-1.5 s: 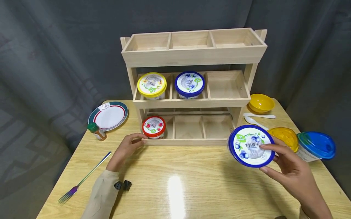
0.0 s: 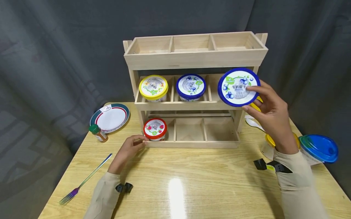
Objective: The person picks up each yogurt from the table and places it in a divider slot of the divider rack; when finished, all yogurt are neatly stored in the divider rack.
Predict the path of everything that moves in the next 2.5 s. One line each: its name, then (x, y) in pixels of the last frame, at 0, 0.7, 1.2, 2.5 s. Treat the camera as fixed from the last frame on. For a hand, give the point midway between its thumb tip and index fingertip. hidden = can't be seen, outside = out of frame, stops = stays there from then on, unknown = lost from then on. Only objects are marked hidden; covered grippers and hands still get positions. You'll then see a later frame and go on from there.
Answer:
right hand: (250, 97) (243, 90) (247, 96) (314, 135)

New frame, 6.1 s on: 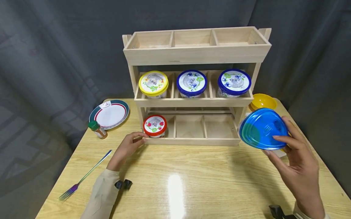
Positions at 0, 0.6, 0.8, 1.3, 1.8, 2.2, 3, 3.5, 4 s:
yogurt cup with translucent blue lid: (263, 129) (241, 117) (236, 117) (229, 120) (224, 122) (221, 123) stops
right hand: (277, 144) (252, 129) (247, 126) (238, 129) (233, 130) (230, 129) (233, 127) (244, 132) (271, 140)

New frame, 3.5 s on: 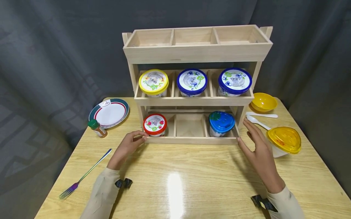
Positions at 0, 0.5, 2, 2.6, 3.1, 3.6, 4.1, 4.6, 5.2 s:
yogurt cup with translucent yellow lid: (283, 141) (283, 141) (279, 140) (284, 133) (272, 132) (246, 132) (228, 129) (207, 122) hidden
right hand: (244, 131) (272, 139) (292, 143) (295, 143) (283, 143) (258, 144) (238, 141) (217, 135) unknown

